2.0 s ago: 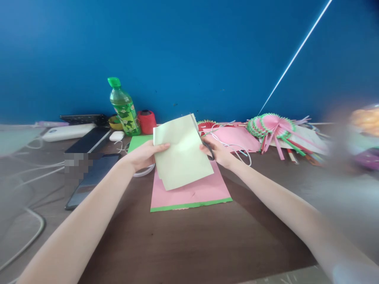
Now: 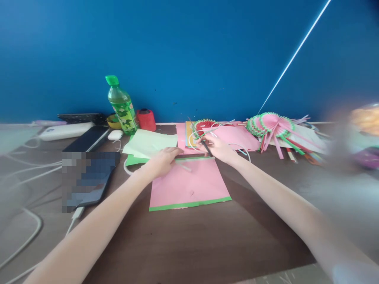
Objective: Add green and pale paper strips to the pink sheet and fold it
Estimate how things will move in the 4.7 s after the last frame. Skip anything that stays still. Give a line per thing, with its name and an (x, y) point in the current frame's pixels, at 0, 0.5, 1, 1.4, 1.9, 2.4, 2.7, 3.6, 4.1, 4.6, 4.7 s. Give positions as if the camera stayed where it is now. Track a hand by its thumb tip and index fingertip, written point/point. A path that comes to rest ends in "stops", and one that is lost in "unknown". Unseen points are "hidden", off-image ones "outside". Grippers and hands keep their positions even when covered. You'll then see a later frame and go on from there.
pale green paper strip: (182, 166) (182, 165) (189, 164) (184, 188) stops
white tape roll: (135, 166) (135, 166) (135, 166) (139, 169) (139, 163) (156, 157) (182, 159) (190, 150) (186, 147) (189, 153) (189, 153)
left hand: (171, 160)/(183, 154) (173, 160)/(176, 160) (185, 167)/(187, 166) (152, 169)/(149, 173) (142, 167)/(140, 167) (149, 154)/(152, 152) (178, 161)/(174, 162) (183, 154)/(182, 159) (185, 151)/(180, 158) (181, 153)/(179, 162) (182, 154)/(178, 162)
right hand: (197, 147)/(199, 146) (214, 146)/(211, 136) (194, 165)/(193, 166) (203, 175)/(207, 179) (202, 176)/(209, 172) (197, 157)/(198, 158) (189, 160)/(182, 151) (194, 151)/(192, 141) (197, 145)/(192, 140) (198, 140)/(204, 141) (198, 139)/(205, 141)

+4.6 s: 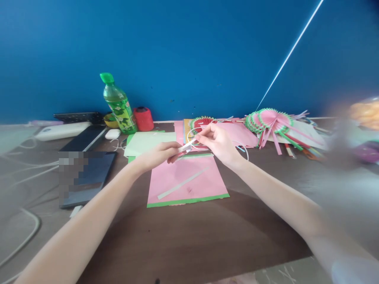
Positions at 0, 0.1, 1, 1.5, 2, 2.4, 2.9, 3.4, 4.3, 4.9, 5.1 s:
white tape roll: (183, 148) (183, 148) (185, 155) (188, 155) (186, 150) (187, 153) (186, 153) (187, 155) (185, 153) (181, 155) (181, 155)
left hand: (178, 150)/(176, 159) (179, 152)/(175, 160) (192, 146)/(185, 148) (190, 144)/(186, 149) (186, 146)/(184, 151) (188, 146)/(187, 150) (187, 145)/(187, 148) (186, 142)/(186, 146) (187, 145)/(184, 144) (183, 143)/(180, 144) (182, 144)/(180, 146)
right hand: (194, 136)/(201, 138) (195, 136)/(202, 138) (203, 126)/(199, 119) (190, 147)/(192, 147) (192, 147)/(192, 149) (194, 147)/(193, 152) (190, 146)/(192, 147) (191, 148)/(193, 152) (190, 150)/(192, 154) (185, 156)/(188, 161) (185, 156)/(188, 161)

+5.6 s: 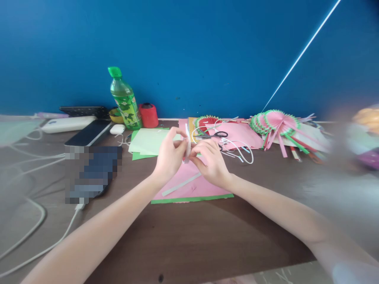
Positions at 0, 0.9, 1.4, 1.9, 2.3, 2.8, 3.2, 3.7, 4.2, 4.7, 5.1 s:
white tape roll: (188, 148) (183, 149) (182, 145) (178, 146) (170, 143) (167, 139) (173, 142) (176, 150) (176, 150) (174, 151) (162, 155)
piece of white tape: hidden hidden hidden hidden hidden hidden hidden hidden hidden (187, 145) (198, 147)
left hand: (187, 143)/(187, 136) (182, 135)/(183, 133) (184, 139)/(181, 129) (179, 135)/(179, 128) (170, 129)/(172, 126) (161, 125)/(165, 123) (173, 154)/(183, 127) (181, 155)/(192, 144) (177, 153)/(195, 144) (173, 150)/(188, 140) (162, 156)/(171, 146)
right hand: (190, 156)/(194, 160) (186, 164)/(189, 169) (186, 164)/(189, 168) (185, 167)/(189, 171) (182, 174)/(186, 178) (182, 174)/(186, 179) (196, 149)/(199, 150) (206, 134)/(216, 127) (207, 142)/(212, 133) (207, 158)/(209, 147) (206, 138)/(208, 133)

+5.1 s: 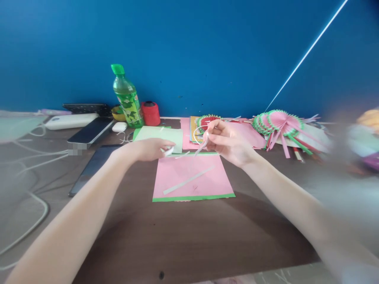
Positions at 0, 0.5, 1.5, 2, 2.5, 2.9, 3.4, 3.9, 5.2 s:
white tape roll: (164, 154) (156, 159) (157, 154) stops
piece of white tape: (201, 146) (191, 146) (179, 185) stops
left hand: (164, 155)/(173, 145) (181, 158)/(179, 160) (174, 190)/(169, 191) (175, 188)/(170, 191) (176, 189)/(169, 190) (176, 189)/(169, 190) (175, 189)/(169, 192) (175, 189)/(168, 192) (173, 195)/(167, 186)
right hand: (209, 137)/(212, 132) (203, 139)/(203, 134) (195, 177)/(191, 177) stops

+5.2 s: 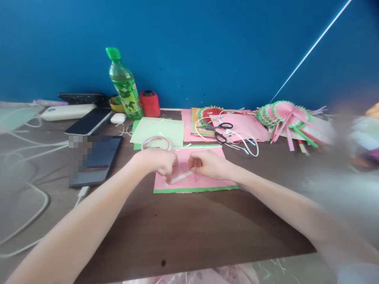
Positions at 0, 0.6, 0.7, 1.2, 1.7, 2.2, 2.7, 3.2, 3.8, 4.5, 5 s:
pale green paper strip: (187, 174) (189, 167) (189, 167) (188, 168) (189, 168) (189, 168) (189, 168) (190, 167) (193, 156) (195, 150) (197, 147)
piece of white tape: (179, 177) (182, 171) (182, 171) (183, 171) (182, 171) (182, 171) (182, 171) (183, 170) hidden hidden hidden
left hand: (173, 187)/(167, 178) (167, 171)/(167, 170) (170, 165)/(170, 168) (173, 175)/(170, 173) (174, 176)/(170, 173) (172, 175)/(170, 174) (174, 176)/(170, 174) (173, 176)/(169, 173) (189, 161)/(183, 164) (192, 149)/(191, 152) (195, 147)/(193, 149)
right hand: (197, 169)/(192, 170) (197, 162)/(195, 161) (198, 161)/(195, 161) (198, 163)/(195, 162) (198, 163)/(195, 162) (198, 163)/(196, 163) (198, 163)/(196, 162) (203, 161)/(204, 158) (205, 157)/(205, 155) (201, 154)/(196, 159) (203, 152)/(200, 158)

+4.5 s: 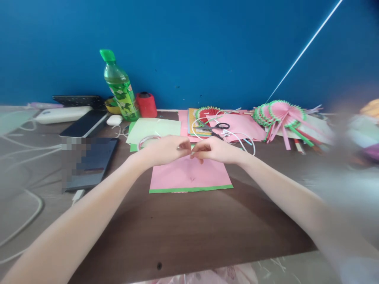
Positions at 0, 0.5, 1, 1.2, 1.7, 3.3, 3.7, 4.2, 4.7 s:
white tape roll: (150, 142) (150, 142) (150, 142) (150, 142) (150, 142) (153, 147) (152, 142) (158, 132) (174, 139)
left hand: (188, 150)/(187, 153) (191, 148)/(189, 151) (193, 145)/(191, 150) (194, 147)/(191, 151) (187, 143)/(187, 147) (159, 153)/(153, 152) (155, 145)/(154, 145) (152, 127)/(153, 130) (162, 136)/(161, 137)
right hand: (197, 155)/(193, 160) (199, 153)/(196, 159) (200, 151)/(194, 155) (200, 151)/(195, 156) (200, 149)/(194, 153) (205, 157)/(201, 157) (205, 154)/(201, 154) (208, 145)/(202, 147) (198, 134)/(194, 143)

